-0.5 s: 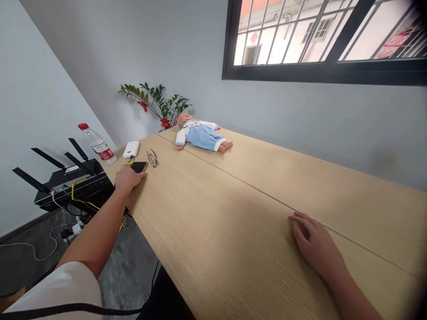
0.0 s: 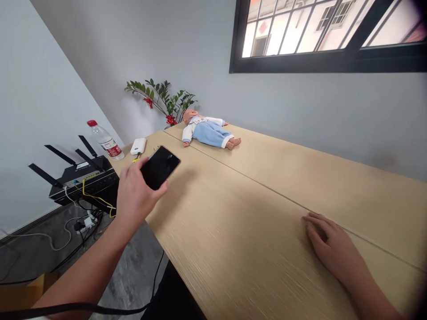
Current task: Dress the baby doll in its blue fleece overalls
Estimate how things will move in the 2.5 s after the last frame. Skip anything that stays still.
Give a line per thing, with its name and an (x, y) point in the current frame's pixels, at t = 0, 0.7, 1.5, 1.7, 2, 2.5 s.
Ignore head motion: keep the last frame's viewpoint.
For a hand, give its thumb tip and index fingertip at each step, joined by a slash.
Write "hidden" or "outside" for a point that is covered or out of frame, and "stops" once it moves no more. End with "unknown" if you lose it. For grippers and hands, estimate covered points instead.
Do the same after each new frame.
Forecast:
black smartphone: (158, 169) (146, 174) (145, 172) (146, 173) stops
left hand: (165, 180)/(147, 157) (154, 180)/(139, 167) (154, 170)/(137, 168) (179, 152)/(170, 148) (237, 138)/(230, 135) unknown
right hand: (308, 225)/(301, 220) (309, 225)/(302, 219) (312, 226)/(303, 219) (314, 226)/(304, 219) (317, 228)/(304, 221) (317, 228)/(305, 221)

